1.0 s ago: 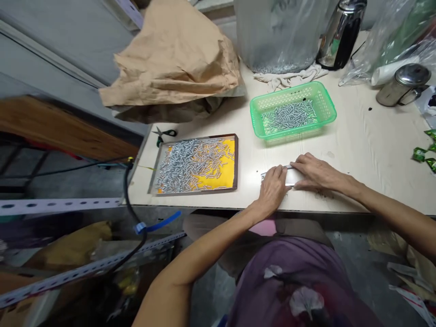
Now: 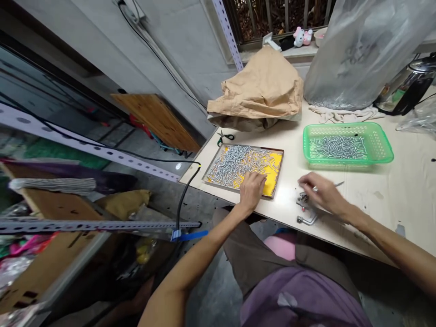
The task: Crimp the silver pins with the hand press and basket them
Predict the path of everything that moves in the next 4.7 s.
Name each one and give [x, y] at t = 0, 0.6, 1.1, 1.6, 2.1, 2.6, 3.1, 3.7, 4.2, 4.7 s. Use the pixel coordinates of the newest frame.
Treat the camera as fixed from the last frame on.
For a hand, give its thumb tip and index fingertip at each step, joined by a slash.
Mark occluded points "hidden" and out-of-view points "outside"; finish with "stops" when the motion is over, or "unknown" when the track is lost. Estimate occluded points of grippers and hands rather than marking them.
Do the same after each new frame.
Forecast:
silver hand press pliers: [310, 205] [316, 206] [312, 207] [314, 210] [310, 211] [312, 211] [320, 213] [322, 214] [309, 211] [309, 206]
small silver pin: hidden [286, 191] [302, 212] [303, 219] [301, 222] [300, 222] hidden hidden hidden hidden
left hand: [265, 178]/[268, 177] [283, 191]/[284, 192] [306, 212]/[300, 216] [307, 221]/[294, 224] [303, 222]/[297, 226] [303, 222]/[295, 227] [319, 218]/[326, 199] [319, 217]/[319, 212] [336, 240]/[338, 224] [308, 219]/[313, 215]
right hand: [303, 184]/[299, 185] [335, 212]/[328, 210] [341, 220]/[333, 223] [342, 223]/[334, 226] [324, 224]/[315, 188] [327, 219]/[327, 205] [327, 223]/[328, 205] [330, 216]/[330, 221] [328, 193]/[329, 194] [308, 207]/[302, 206]

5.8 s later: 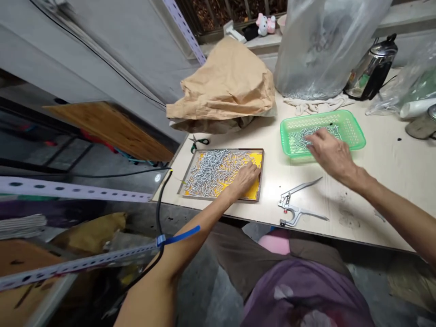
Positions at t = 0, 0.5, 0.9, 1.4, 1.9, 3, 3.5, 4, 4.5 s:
silver hand press pliers: [295, 205] [295, 204] [298, 200] [299, 200] [299, 201] [301, 205] [310, 204] [313, 204] [297, 203]
small silver pin: hidden [265, 189] [291, 212] [289, 214] [290, 214] [290, 220] hidden hidden hidden
left hand: [256, 172]/[257, 177] [264, 189]/[264, 189] [297, 208]/[287, 213] [294, 212]/[287, 216] [293, 214]/[289, 219] [293, 219]/[285, 228] [310, 212]/[313, 188] [311, 207]/[307, 203] [321, 225]/[322, 211]
right hand: [309, 145]/[306, 145] [315, 210]/[310, 213] [318, 202]/[314, 206] [318, 202]/[312, 207] [318, 204]/[313, 209] [314, 209]/[312, 196] [318, 212]/[312, 194] [319, 204]/[317, 209] [318, 186]/[318, 186]

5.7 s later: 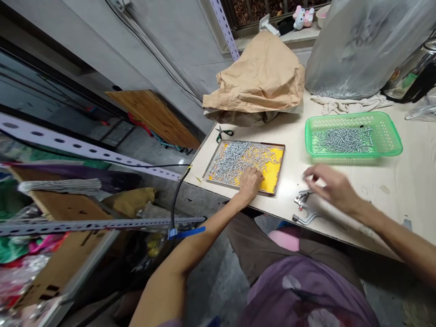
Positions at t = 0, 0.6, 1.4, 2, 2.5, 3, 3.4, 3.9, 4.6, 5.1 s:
silver hand press pliers: [308, 204] [310, 206] [314, 202] [315, 205] [314, 205] [321, 204] [325, 206] [327, 202] [315, 201] [313, 199]
small silver pin: hidden [283, 189] [305, 214] [303, 218] [303, 218] hidden hidden hidden hidden [345, 130]
left hand: [260, 176]/[260, 179] [280, 191]/[283, 190] [310, 212]/[302, 214] [308, 218]/[304, 221] [309, 218]/[303, 220] [319, 216]/[321, 195] [323, 214]/[326, 200] [327, 208]/[330, 193] [325, 237]/[332, 232] [262, 173]/[262, 175]
right hand: [306, 178]/[302, 178] [324, 219]/[321, 220] [337, 209]/[328, 212] [325, 212]/[319, 181] [328, 213]/[325, 190] [327, 210]/[329, 199] [333, 213]/[331, 202] [336, 212]/[334, 196] [303, 204]/[305, 208] [342, 133]/[334, 131]

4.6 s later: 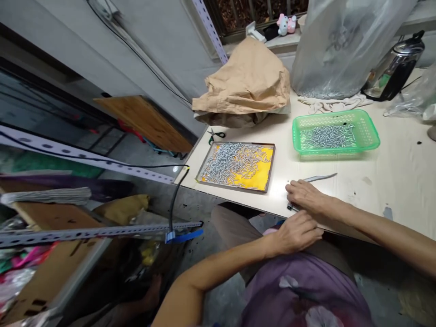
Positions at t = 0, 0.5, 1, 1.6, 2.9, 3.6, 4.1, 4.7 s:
silver hand press pliers: [302, 194] [300, 193] [301, 193] [302, 194] [301, 199] [305, 199] [303, 200] [312, 199]
small silver pin: hidden hidden hidden [292, 202] [291, 211] [292, 211] [291, 211] hidden
left hand: [313, 228]/[319, 223] [253, 172]/[253, 174] [251, 171]/[253, 175] [293, 200]/[290, 202] [293, 211]/[291, 214] [294, 212]/[292, 214] [289, 209]/[286, 215] [312, 207]/[313, 190]
right hand: [292, 199]/[294, 203] [323, 129]/[317, 128] [311, 204]/[309, 200] [318, 199]/[312, 200] [312, 205]/[309, 181] [311, 204]/[310, 180] [314, 204]/[314, 192] [320, 206]/[319, 194]

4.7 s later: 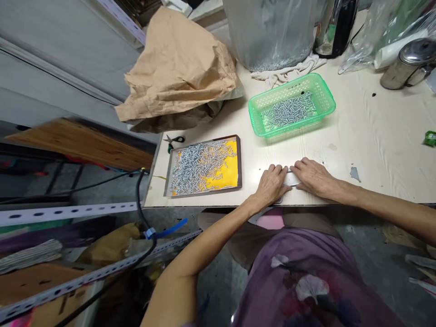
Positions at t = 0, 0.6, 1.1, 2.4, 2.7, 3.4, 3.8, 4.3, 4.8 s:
silver hand press pliers: [286, 180] [283, 176] [275, 182] [276, 181] [275, 182] [274, 183] [274, 182] [274, 182] [280, 180]
small silver pin: hidden hidden hidden [259, 183] [267, 193] [269, 196] [269, 197] [269, 197] hidden
left hand: [289, 187]/[287, 170] [287, 181]/[285, 166] [308, 211]/[307, 197] [257, 183]/[257, 184] [270, 192]/[266, 195] [270, 196]/[265, 202] [271, 195]/[268, 200] [272, 195]/[268, 201] [283, 185]/[283, 169]
right hand: [296, 183]/[293, 172] [292, 178]/[287, 167] [268, 182]/[269, 183] [292, 185]/[290, 189] [294, 186]/[290, 190] [291, 182]/[289, 186] [285, 190]/[281, 174] [287, 185]/[281, 166] [288, 183]/[286, 172]

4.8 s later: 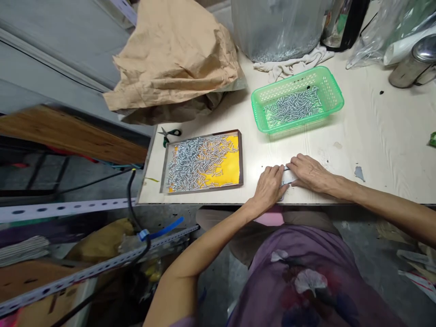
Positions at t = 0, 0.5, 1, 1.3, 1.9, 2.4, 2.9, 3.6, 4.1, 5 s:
left hand: [286, 183]/[286, 166] [290, 180]/[288, 179] [267, 183]/[274, 178] [274, 197]/[278, 194] [279, 201]/[280, 202] [231, 134]/[233, 142] [231, 149]/[233, 152] [274, 187]/[269, 193] [276, 193]/[270, 197] [274, 196]/[271, 199]
right hand: [291, 181]/[289, 169] [294, 177]/[297, 178] [301, 185]/[289, 177] [303, 184]/[290, 175] [304, 182]/[291, 175] [306, 183]/[290, 173] [304, 183]/[290, 175] [302, 182]/[289, 176] [302, 181]/[292, 177] [300, 180]/[293, 180]

